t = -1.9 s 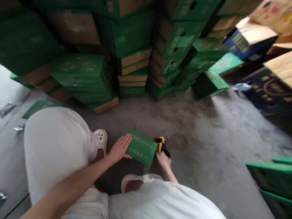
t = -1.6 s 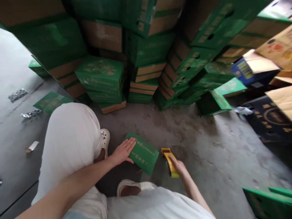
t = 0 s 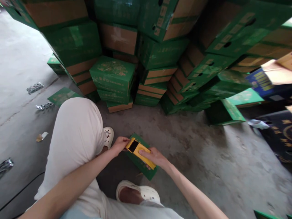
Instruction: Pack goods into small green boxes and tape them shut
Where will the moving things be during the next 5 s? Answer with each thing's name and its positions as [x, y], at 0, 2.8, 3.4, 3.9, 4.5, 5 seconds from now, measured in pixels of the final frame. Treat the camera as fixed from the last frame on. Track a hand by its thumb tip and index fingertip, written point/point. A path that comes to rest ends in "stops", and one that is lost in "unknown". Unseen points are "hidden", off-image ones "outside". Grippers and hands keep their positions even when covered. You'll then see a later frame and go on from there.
yellow tape dispenser: [141, 153] [160, 173] [169, 182] [178, 194] [168, 182] [175, 158]
left hand: [132, 141]/[132, 143] [137, 174]/[146, 149] [140, 174]/[152, 159] [142, 177]/[155, 164] [133, 168]/[151, 155] [141, 153]/[138, 139]
right hand: [138, 153]/[142, 158] [154, 168]/[161, 177] [164, 178]/[172, 189] [175, 193]/[182, 203] [161, 175]/[167, 181] [176, 156]/[174, 165]

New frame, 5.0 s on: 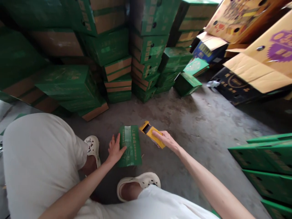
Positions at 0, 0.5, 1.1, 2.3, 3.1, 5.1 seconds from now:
yellow tape dispenser: [152, 134] [140, 145] [157, 140] [150, 143] [127, 143] [133, 146]
small green cardboard box: [130, 145] [129, 145] [129, 145] [126, 144] [117, 143] [122, 146]
right hand: [152, 132]/[154, 140] [138, 145]/[144, 150] [156, 143]/[165, 142] [146, 143]/[156, 144] [127, 145]/[133, 146] [129, 146]/[137, 147]

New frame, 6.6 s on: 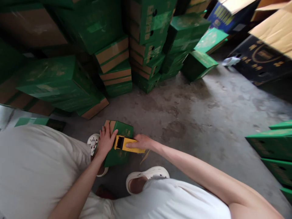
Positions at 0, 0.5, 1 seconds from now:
yellow tape dispenser: [130, 144] [142, 145] [154, 132]
left hand: [116, 130]/[108, 124] [122, 133]/[111, 124] [120, 134]/[108, 121]
right hand: [127, 147]/[133, 147] [137, 146]/[145, 146] [152, 137]/[155, 136]

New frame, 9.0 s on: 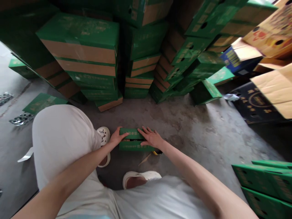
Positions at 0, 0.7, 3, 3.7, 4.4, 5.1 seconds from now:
yellow tape dispenser: [156, 152] [156, 152] hidden [132, 132] [141, 139] [129, 130]
left hand: [127, 132]/[123, 127] [125, 134]/[120, 126] [133, 149]/[137, 135] [132, 148]/[135, 138] [128, 129]/[127, 129] [117, 124]/[117, 125]

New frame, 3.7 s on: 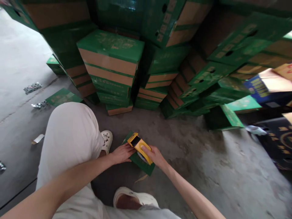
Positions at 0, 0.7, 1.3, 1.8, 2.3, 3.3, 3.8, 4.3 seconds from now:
yellow tape dispenser: [141, 148] [141, 151] [140, 149] [136, 147] [136, 148] [147, 157] [159, 169] [170, 181]
left hand: [131, 161]/[137, 151] [132, 139]/[131, 139] [122, 131]/[122, 132] [125, 133]/[124, 135] [123, 142]/[127, 136] [132, 153]/[135, 139] [136, 167]/[140, 143] [140, 175]/[148, 153]
right hand: [142, 147]/[143, 152] [142, 150]/[141, 153] [139, 149]/[144, 154] [136, 144]/[142, 151] [135, 145]/[141, 153] [143, 153]/[148, 160] [158, 165]/[161, 172] [170, 178]/[174, 187]

